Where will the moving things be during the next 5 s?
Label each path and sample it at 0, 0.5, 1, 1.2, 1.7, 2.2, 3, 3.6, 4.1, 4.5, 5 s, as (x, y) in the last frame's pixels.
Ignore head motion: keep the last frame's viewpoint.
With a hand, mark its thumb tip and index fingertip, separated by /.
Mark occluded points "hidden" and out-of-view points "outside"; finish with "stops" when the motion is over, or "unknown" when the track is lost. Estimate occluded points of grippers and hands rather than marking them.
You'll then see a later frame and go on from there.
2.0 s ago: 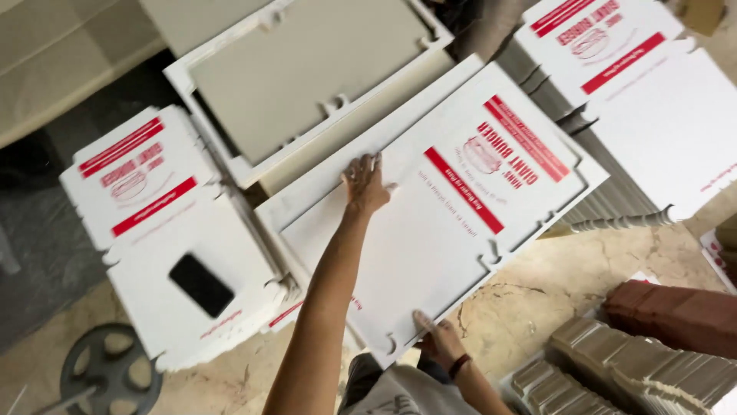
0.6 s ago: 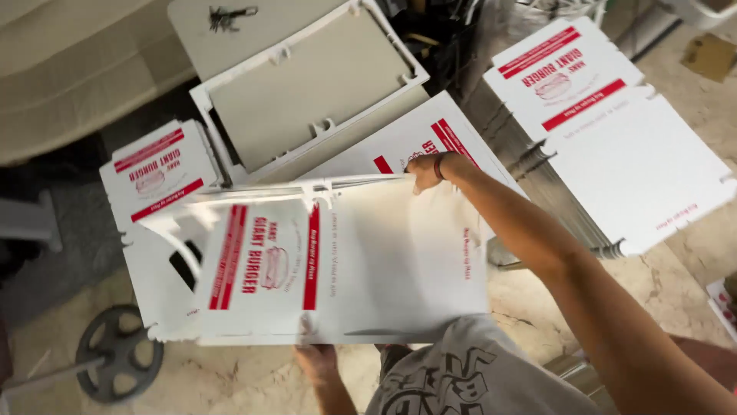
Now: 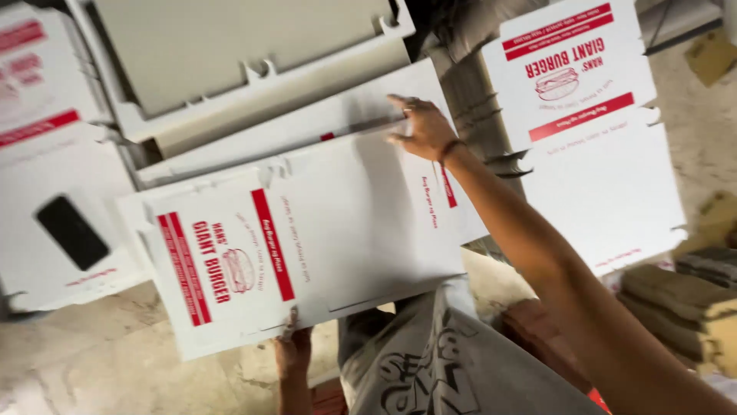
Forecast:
bunch of white and red burger box blanks: (309, 236) (309, 233) (307, 239) (304, 240) (300, 236) (303, 234) (308, 231) (308, 229) (335, 226) (329, 229) (328, 231)
left hand: (308, 321)/(294, 307) (313, 318)/(299, 300) (410, 259)/(397, 232) (432, 227)/(430, 178) (425, 245)/(434, 200) (428, 255)/(439, 212) (420, 259)/(439, 218) (428, 253)/(443, 221) (192, 324)/(194, 324) (204, 347)/(204, 337) (216, 354)/(186, 328)
right hand: (392, 144)/(390, 107) (434, 175)/(437, 180) (431, 168)/(441, 164) (431, 169)/(443, 169) (456, 230)/(459, 231) (468, 262)/(468, 276) (438, 259)/(449, 281) (474, 268)/(488, 257) (404, 283)/(394, 291) (382, 289)/(377, 286) (384, 286)/(384, 292)

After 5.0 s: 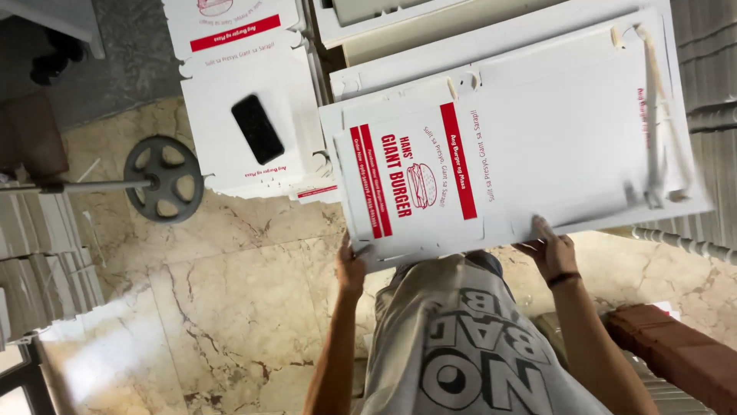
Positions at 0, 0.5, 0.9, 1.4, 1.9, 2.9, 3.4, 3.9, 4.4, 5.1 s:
bunch of white and red burger box blanks: (497, 152) (489, 156) (483, 152) (478, 156) (498, 151) (476, 155) (476, 159) (484, 153) stops
white cardboard offcut frame: hidden hidden hidden hidden hidden (477, 154) (479, 163) (495, 155) (499, 156) (476, 157)
left hand: (367, 254)/(343, 225) (375, 241)/(335, 217) (497, 228)/(507, 175) (474, 209)/(514, 170) (378, 160)/(360, 134) (360, 227)/(350, 230) (351, 243)/(340, 233) (351, 245)/(355, 239) (325, 240)/(321, 236) (297, 223)/(297, 211)
right hand: (544, 221)/(538, 229) (519, 229)/(511, 226) (506, 226)/(504, 252) (505, 234)/(505, 256) (528, 249)/(517, 260) (644, 111)/(648, 122) (647, 118)/(653, 112) (665, 105)/(678, 108) (706, 81)/(726, 81) (674, 91)/(686, 87)

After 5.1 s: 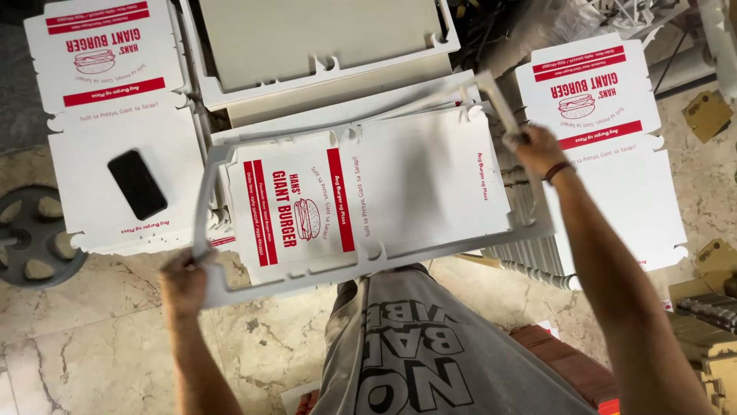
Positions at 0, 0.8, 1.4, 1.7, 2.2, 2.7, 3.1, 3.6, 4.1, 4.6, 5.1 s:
white cardboard offcut frame: (368, 196) (372, 208) (330, 168) (335, 152) (342, 193) (378, 198) (383, 195) (376, 132) (359, 79) outside (320, 11)
left hand: (204, 260)/(205, 248) (234, 270)/(229, 264) (101, 219)/(82, 210) (103, 236)/(89, 228) (137, 234)/(122, 222) (248, 278)/(250, 280) (237, 276)/(230, 272) (165, 179)/(159, 178) (169, 134)/(158, 136) (138, 33)/(128, 36) (212, 72)/(196, 76)
right hand: (500, 149)/(510, 147) (505, 164)/(510, 163) (564, 47)/(582, 65) (555, 68)/(562, 82) (520, 101)/(530, 113) (490, 161)/(494, 161) (499, 152)/(506, 161) (532, 41)/(545, 57) (519, 23)/(535, 40) outside outside

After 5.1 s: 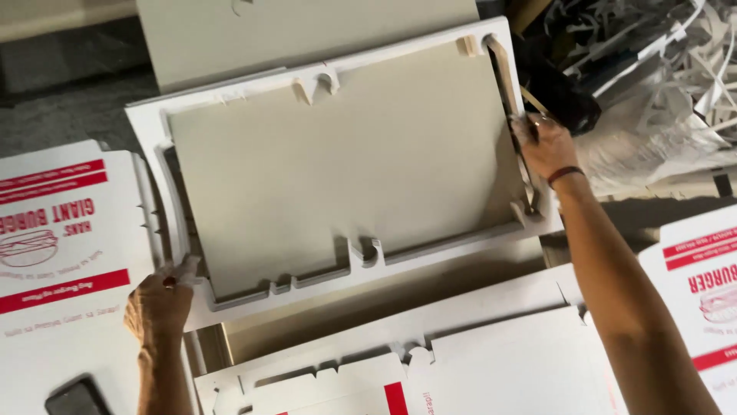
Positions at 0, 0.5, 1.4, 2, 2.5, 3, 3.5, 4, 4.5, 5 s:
bunch of white and red burger box blanks: (443, 386) (443, 386) outside (412, 396) outside outside outside outside outside (717, 360)
white cardboard offcut frame: (346, 173) (363, 168) (355, 176) stops
left hand: (189, 260)/(167, 260) (219, 308)/(232, 299) outside outside outside outside outside outside outside (664, 242)/(636, 217)
right hand: (522, 121)/(526, 120) (497, 237)/(495, 232) (589, 393)/(615, 366) (547, 355)/(566, 334) (569, 379)/(586, 361) outside outside outside outside outside

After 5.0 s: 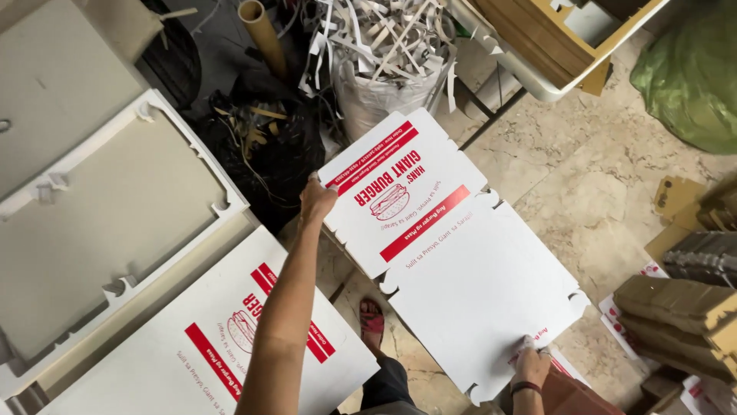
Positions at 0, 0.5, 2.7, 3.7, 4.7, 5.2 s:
bunch of white and red burger box blanks: (447, 248) (451, 231) stops
bunch of white and red die-cut burger box sheets: (201, 375) (201, 375) (218, 392) (231, 395) (261, 362) (219, 387)
left hand: (333, 186)/(319, 175) (326, 227)/(298, 208) outside outside outside outside
right hand: (530, 336)/(530, 341) (467, 315)/(466, 298) (358, 279)/(352, 279) (329, 317)/(343, 310) (305, 316)/(326, 303) (334, 314)/(363, 292)

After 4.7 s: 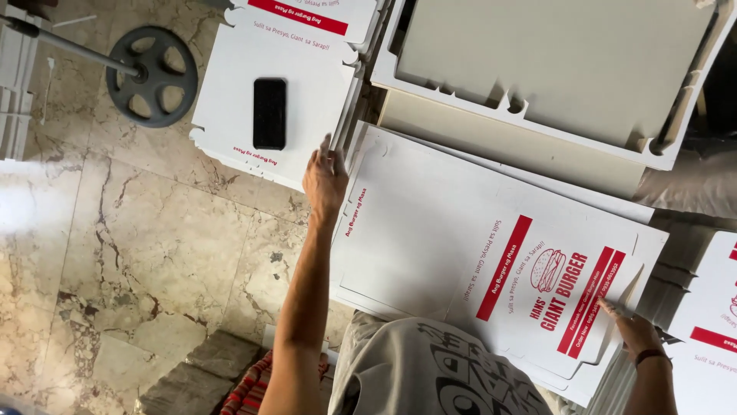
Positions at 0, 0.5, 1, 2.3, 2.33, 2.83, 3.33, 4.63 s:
bunch of white and red die-cut burger box sheets: (484, 259) (451, 242) (447, 226) (477, 215) (475, 210) (442, 237) (432, 229) (407, 242)
left hand: (341, 150)/(333, 137) (341, 226)/(324, 199) (332, 289)/(310, 264) (369, 268)/(379, 264) (370, 264)/(380, 259) (337, 290)/(339, 285) (277, 273)/(266, 259) (258, 286)/(257, 273)
right hand: (603, 300)/(606, 302) (592, 311)/(606, 316) (603, 344)/(601, 339) (594, 374)/(608, 373) (597, 373)/(611, 371) (623, 380)/(603, 362) (601, 361)/(612, 368) (578, 374)/(572, 371)

